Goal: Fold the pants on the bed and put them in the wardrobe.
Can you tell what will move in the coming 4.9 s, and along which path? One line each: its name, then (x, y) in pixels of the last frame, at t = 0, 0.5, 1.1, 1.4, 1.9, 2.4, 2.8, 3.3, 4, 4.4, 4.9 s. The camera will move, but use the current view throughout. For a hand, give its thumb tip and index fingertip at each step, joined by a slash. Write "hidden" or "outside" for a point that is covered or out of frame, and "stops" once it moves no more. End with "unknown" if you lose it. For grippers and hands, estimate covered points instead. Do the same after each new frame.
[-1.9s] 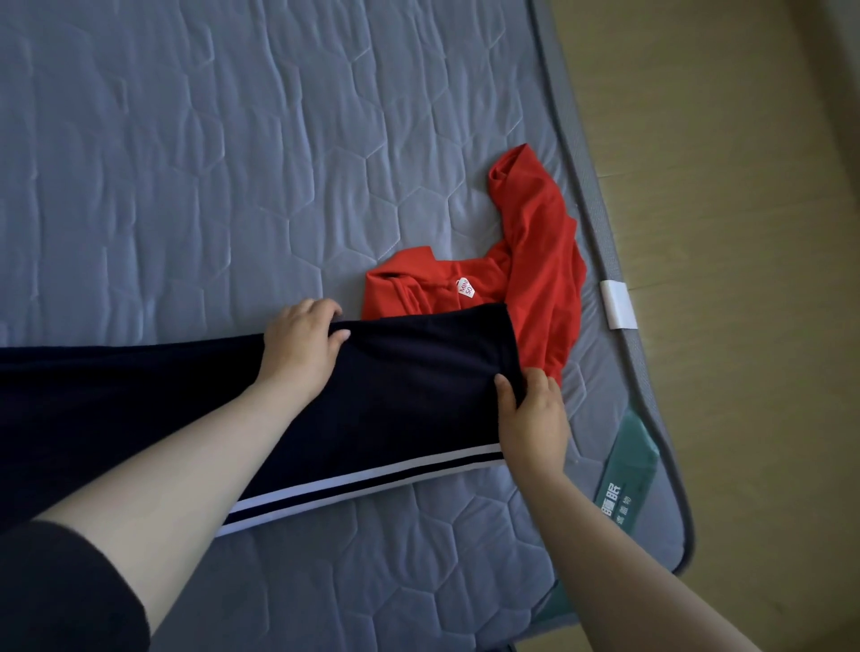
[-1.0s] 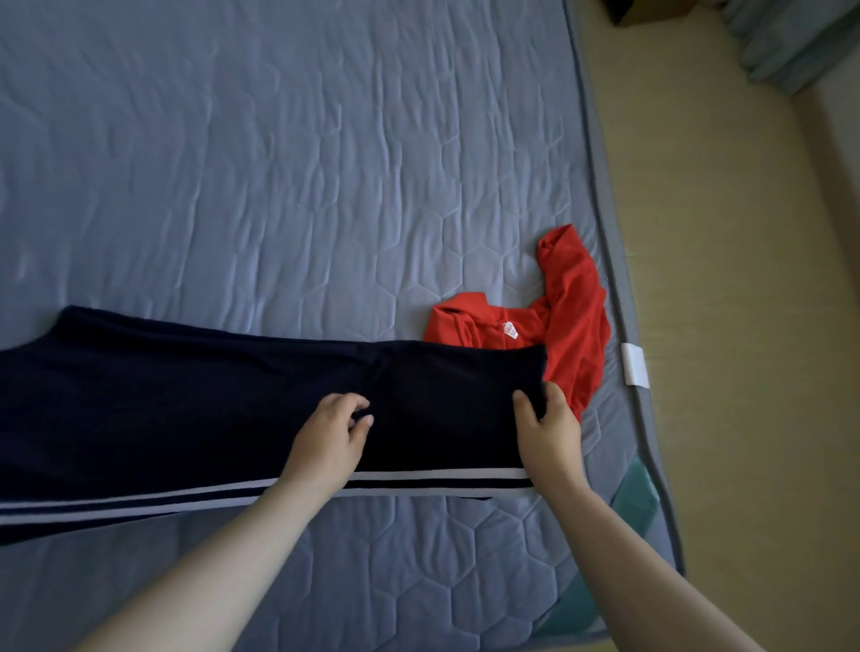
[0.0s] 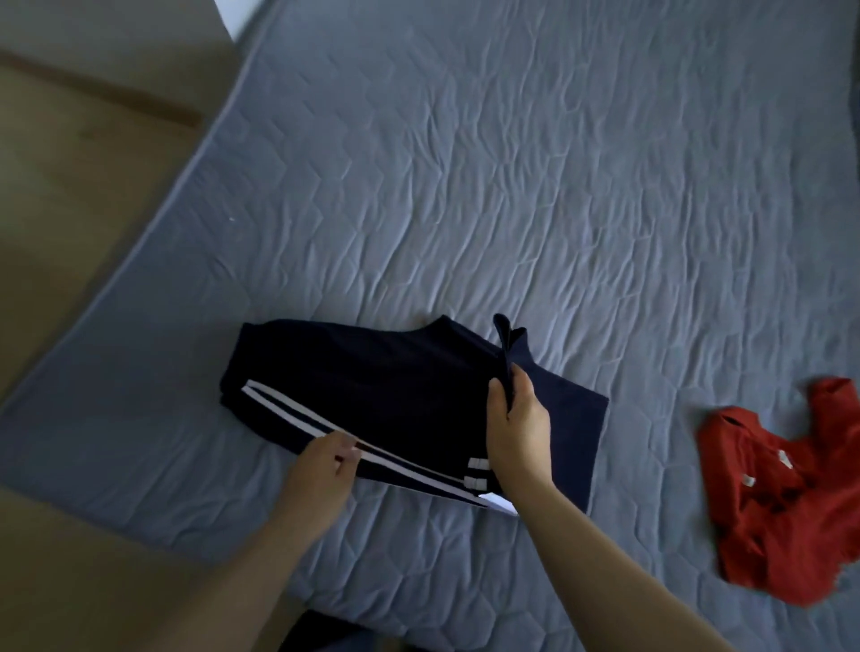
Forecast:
navy pants with white stripes: (410, 407) (371, 385) (334, 382) (327, 378) (327, 378) (357, 386) (396, 406) (443, 421) (381, 384) (348, 374) (342, 388)
left hand: (353, 443)/(359, 439) (237, 413)/(250, 410) (166, 384)/(172, 390) (172, 385)/(181, 386) (304, 383)/(312, 381) (423, 422)/(423, 402) (458, 445)/(457, 419) (472, 434)/(467, 396) (333, 377)/(339, 365) (254, 376)/(257, 389) (246, 369)/(252, 389)
right hand: (496, 379)/(492, 368) (333, 345)/(349, 331) (254, 348)/(286, 327) (246, 358)/(263, 351) (425, 421)/(425, 419) (494, 431)/(508, 436) (542, 451)/(537, 471) (579, 458)/(574, 464) (413, 383)/(416, 389) (317, 370)/(321, 376) (290, 380)/(292, 381)

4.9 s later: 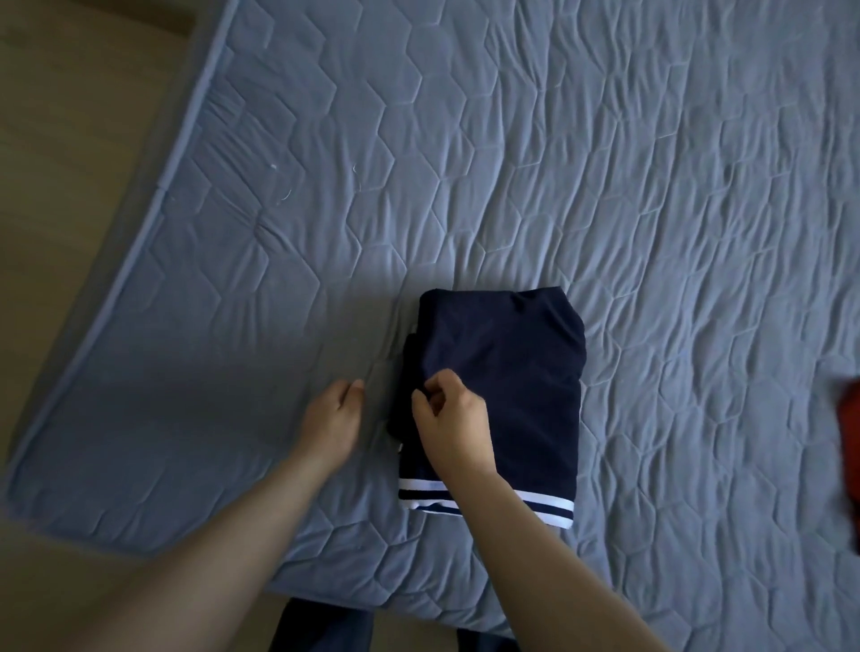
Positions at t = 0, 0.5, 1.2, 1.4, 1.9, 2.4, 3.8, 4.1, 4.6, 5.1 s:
navy pants with white stripes: (494, 401) (492, 405) (477, 402) (476, 406) (563, 253) (481, 453) (595, 473) hidden hidden hidden
left hand: (355, 377)/(360, 399) (440, 388)/(413, 388) (428, 356)/(419, 364) (438, 362)/(428, 370) (455, 261)/(453, 246) (379, 481)/(398, 449) (517, 396)/(442, 340) unknown
right hand: (421, 392)/(423, 393) (542, 397)/(553, 387) (544, 376)/(550, 375) (537, 378)/(542, 378) (640, 289)/(653, 281) (570, 518)/(568, 475) (722, 397)/(749, 411) unknown

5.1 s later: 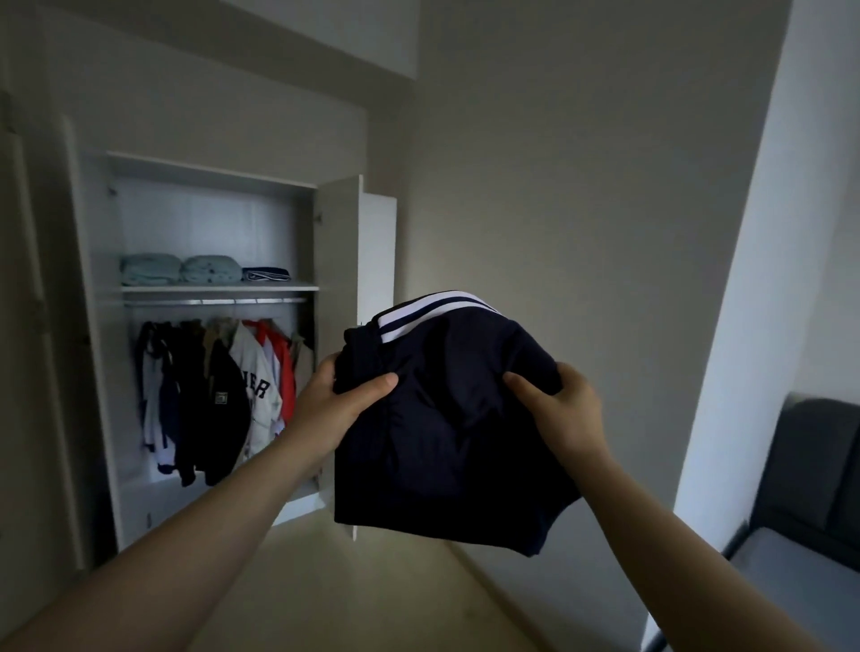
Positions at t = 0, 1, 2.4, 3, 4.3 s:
navy pants with white stripes: (453, 423) (248, 316) (265, 267) (258, 253) (253, 259)
left hand: (397, 377)/(375, 351) (215, 293)/(208, 283) (251, 255)/(244, 250) (244, 242)/(238, 238) (237, 251)/(232, 253)
right hand: (508, 374)/(524, 378) (288, 293)/(298, 297) (282, 257)/(286, 258) (272, 243)/(275, 244) (267, 253)/(276, 254)

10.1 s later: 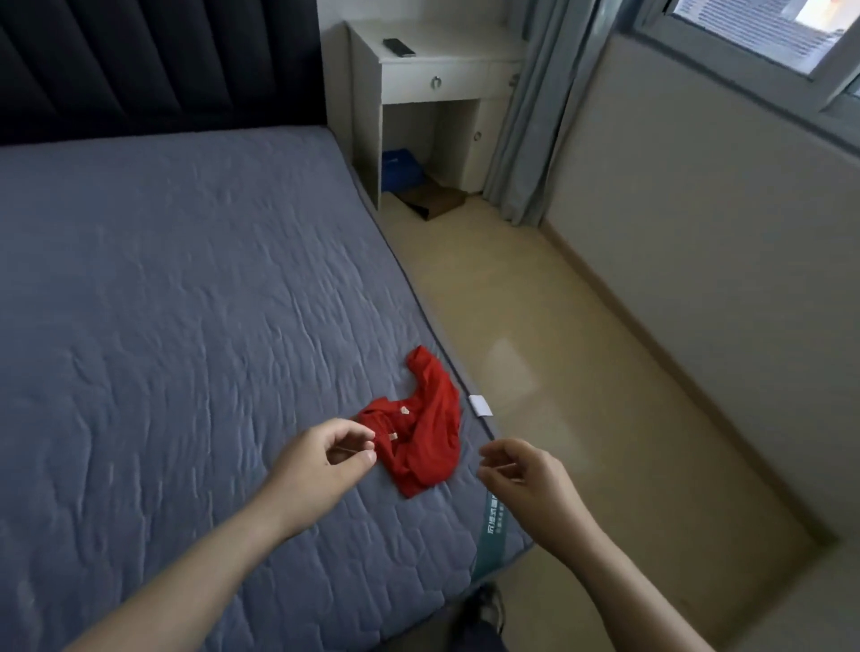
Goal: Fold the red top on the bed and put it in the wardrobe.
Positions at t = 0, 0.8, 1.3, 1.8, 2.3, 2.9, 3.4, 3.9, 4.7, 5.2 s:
red polo shirt: (419, 428) (419, 428) (419, 428) (416, 432) (419, 434) (426, 425) (433, 426) (441, 437) (400, 441) (299, 360)
left hand: (370, 457)/(376, 442) (391, 455)/(389, 450) (386, 469)/(378, 467) (402, 443)/(393, 432) (400, 431)/(393, 417) (377, 422)/(370, 422) (396, 453)/(390, 458) (413, 453)/(410, 458) (367, 403)/(371, 401) (332, 263)/(341, 257)
right hand: (479, 471)/(477, 456) (440, 428)/(433, 421) (406, 448)/(397, 423) (453, 435)/(462, 431) (421, 436)/(424, 413) (440, 422)/(444, 414) (432, 411)/(436, 402) (411, 413)/(414, 409) (384, 402)/(376, 385) (341, 299)/(333, 266)

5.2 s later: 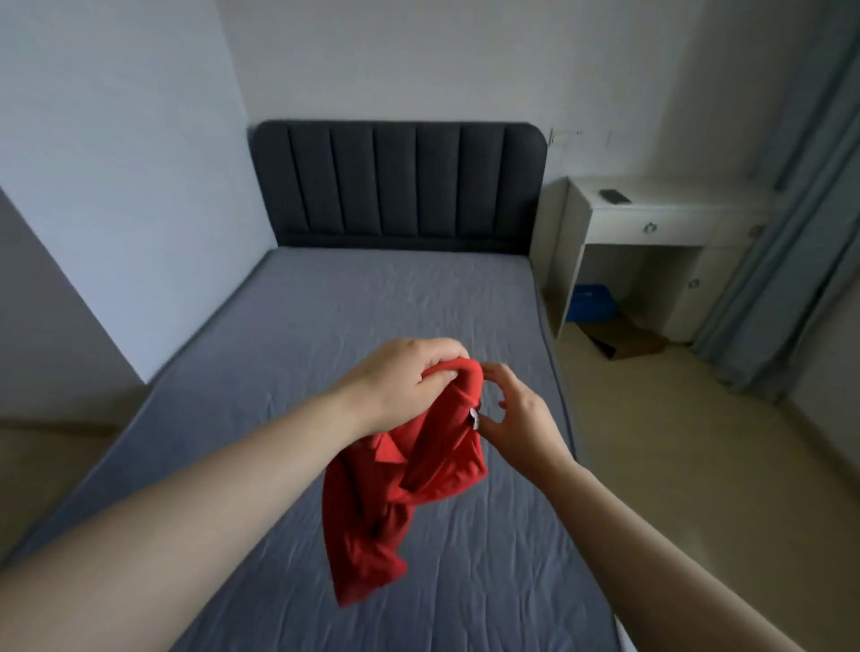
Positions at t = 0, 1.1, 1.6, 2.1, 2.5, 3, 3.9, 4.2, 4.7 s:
red polo shirt: (396, 464) (465, 303) (552, 378) (559, 378) (546, 451) (597, 514) outside outside outside
left hand: (455, 369)/(470, 365) outside/(258, 36) outside/(309, 86) outside/(280, 14) (380, 202)/(300, 212) (402, 266)/(286, 287) (159, 491)/(113, 566) outside (318, 521)/(243, 528)
right hand: (464, 411)/(470, 369) outside outside/(761, 23) outside outside outside outside unknown

